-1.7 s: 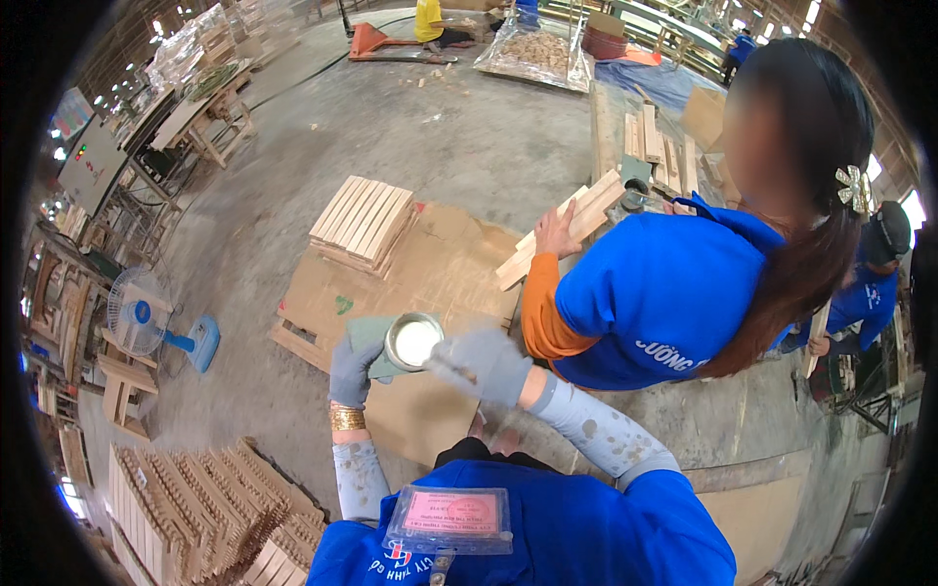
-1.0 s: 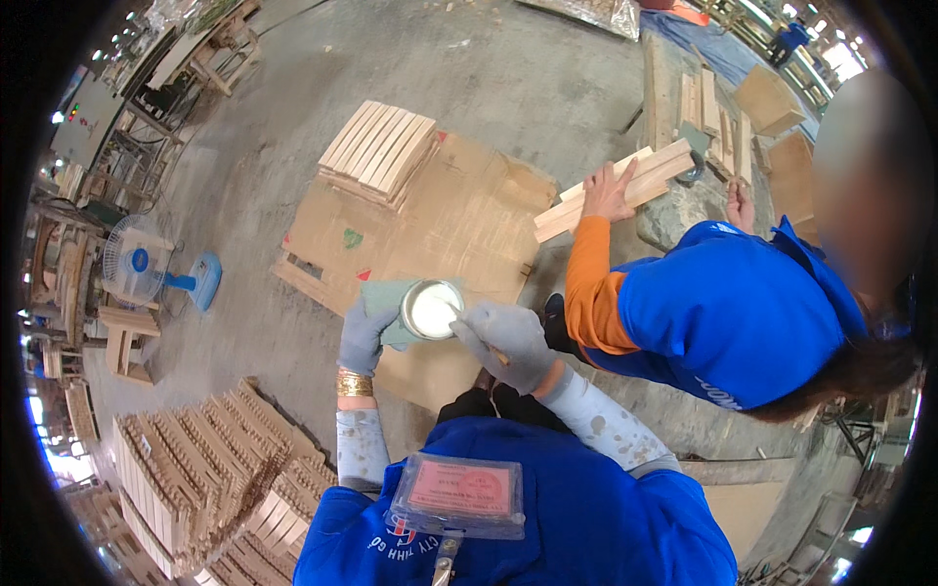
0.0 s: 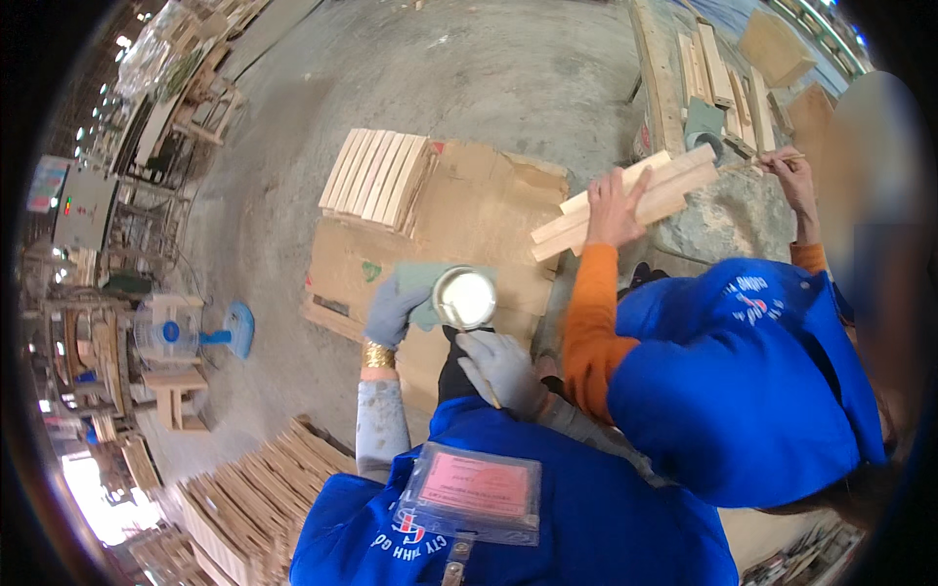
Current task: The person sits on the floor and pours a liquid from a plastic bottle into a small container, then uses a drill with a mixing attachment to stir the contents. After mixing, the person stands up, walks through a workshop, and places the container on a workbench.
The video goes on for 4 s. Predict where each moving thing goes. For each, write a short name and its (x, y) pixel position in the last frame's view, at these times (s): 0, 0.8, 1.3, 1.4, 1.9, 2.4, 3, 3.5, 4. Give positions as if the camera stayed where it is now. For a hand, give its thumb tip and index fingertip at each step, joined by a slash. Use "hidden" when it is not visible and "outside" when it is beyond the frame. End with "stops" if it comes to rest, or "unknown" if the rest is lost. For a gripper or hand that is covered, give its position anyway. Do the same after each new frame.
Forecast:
cup of white glue on green base: (460, 297) (494, 135) (570, 98) (587, 93) (619, 86) (657, 56) (684, 45) (689, 85) (684, 83)
brown wooden stirring stick: (475, 359) (480, 146) (575, 96) (627, 104) (653, 80) (653, 36) (656, 33) (681, 69) (681, 63)
left hand: (426, 288)/(428, 272) (470, 106)/(483, 102) (551, 64)/(560, 67) (570, 64)/(577, 67) (604, 55)/(610, 59) (658, 39)/(665, 47) (688, 33)/(695, 42) (706, 81)/(711, 93) (695, 73)/(700, 82)
right hand: (463, 364)/(461, 341) (477, 140)/(479, 125) (575, 85)/(580, 76) (602, 91)/(608, 80) (646, 71)/(653, 70) (653, 31)/(660, 33) (660, 31)/(665, 33) (685, 66)/(687, 69) (685, 63)/(686, 66)

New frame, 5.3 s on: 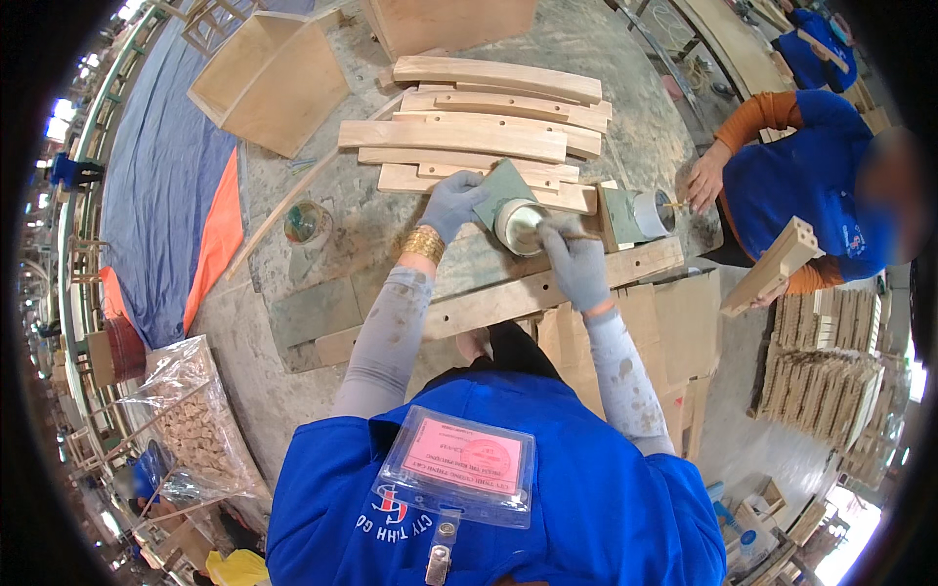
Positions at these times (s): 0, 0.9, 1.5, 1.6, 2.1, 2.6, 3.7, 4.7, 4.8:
cup of white glue on green base: (520, 223) (523, 234) (526, 235) (523, 236) (480, 219) (546, 219) (455, 278) (409, 439) (407, 439)
gray-stained cup on green base: (651, 214) (651, 214) (651, 214) (651, 214) (651, 214) (651, 214) (649, 208) (386, 238) (394, 239)
brown wooden stirring stick: (558, 234) (558, 239) (566, 238) (545, 257) (535, 236) (641, 215) (428, 206) (370, 406) (371, 408)
thin light wooden glue stick: (684, 204) (684, 204) (684, 204) (684, 204) (684, 204) (684, 204) (579, 172) (331, 166) (353, 186)
left hand: (490, 188)/(490, 183) (512, 190)/(512, 186) (512, 192)/(512, 188) (505, 192)/(507, 188) (450, 180)/(453, 176) (513, 195)/(516, 182) (414, 323)/(408, 315) (399, 484)/(396, 482) (398, 482)/(395, 479)
right hand: (544, 230)/(540, 226) (543, 236)/(540, 233) (553, 239)/(551, 237) (543, 250)/(541, 248) (521, 236)/(527, 235) (627, 238)/(632, 200) (615, 189)/(601, 184) (367, 189)/(369, 191) (388, 191)/(389, 196)

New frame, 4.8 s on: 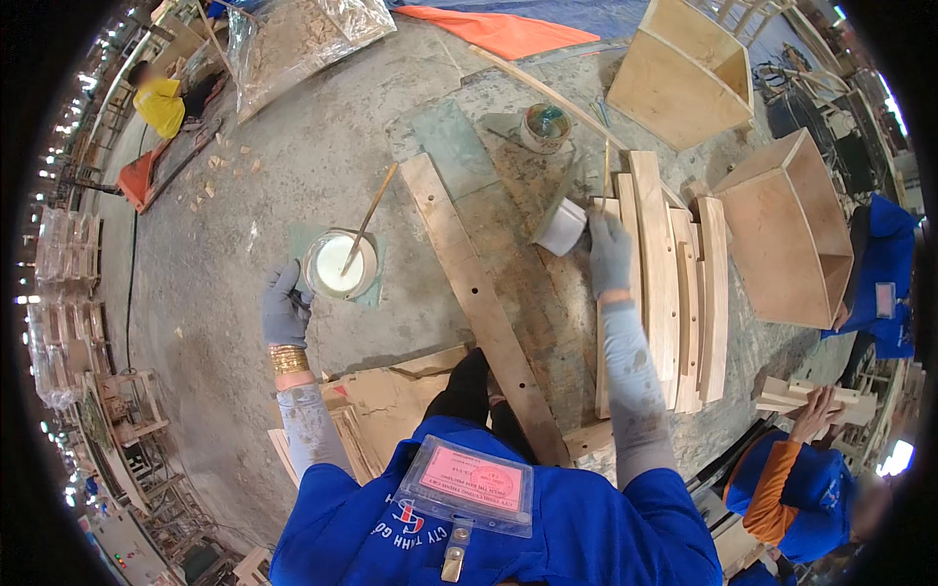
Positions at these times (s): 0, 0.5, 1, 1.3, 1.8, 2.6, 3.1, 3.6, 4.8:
cup of white glue on green base: (342, 264) (366, 248) (352, 247) (355, 253) (388, 243) (494, 309) (430, 270) (413, 246) (482, 289)
gray-stained cup on green base: (560, 227) (572, 227) (496, 155) stops
brown wooden stirring stick: (369, 220) (395, 206) (377, 207) (383, 211) (420, 203) (552, 288) (478, 236) (456, 208) (529, 283)
thin light wooden glue stick: (607, 176) (583, 141) (569, 144) (557, 167) (540, 146) (588, 243) (535, 176) (530, 165) (715, 461)
left hand: (294, 261)/(296, 256) (315, 240)/(319, 235) (297, 250)/(301, 247) (303, 252)/(304, 252) (335, 237)/(340, 234) (441, 291)/(445, 283) (373, 257)/(375, 256) (359, 238)/(364, 232) (419, 252)/(425, 243)
right hand: (604, 212)/(596, 212) (608, 174)/(600, 155) (564, 177)/(572, 175) (565, 200)/(568, 195) (543, 173)/(560, 166) (581, 268)/(581, 261) (539, 202)/(549, 197) (546, 203)/(550, 197) (578, 372)/(596, 303)

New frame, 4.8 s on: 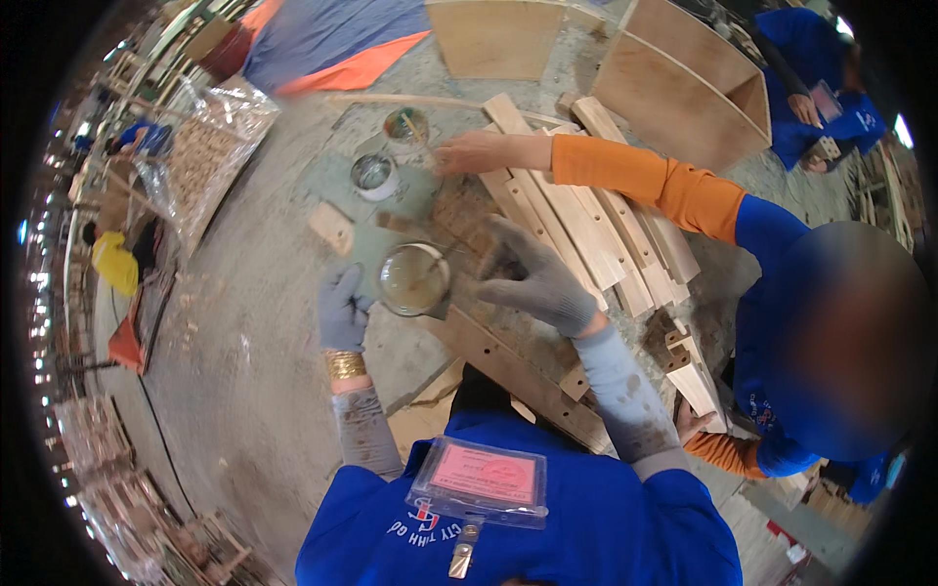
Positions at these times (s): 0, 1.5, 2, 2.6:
cup of white glue on green base: (413, 278) (636, 353) (640, 351) (645, 353)
brown wooden stirring stick: (447, 255) (656, 433) stops
left hand: (352, 273)/(354, 265) (604, 317)/(602, 311) (608, 315)/(607, 309) (616, 317)/(614, 309)
right hand: (487, 286)/(479, 232) (647, 445)/(655, 431) stops

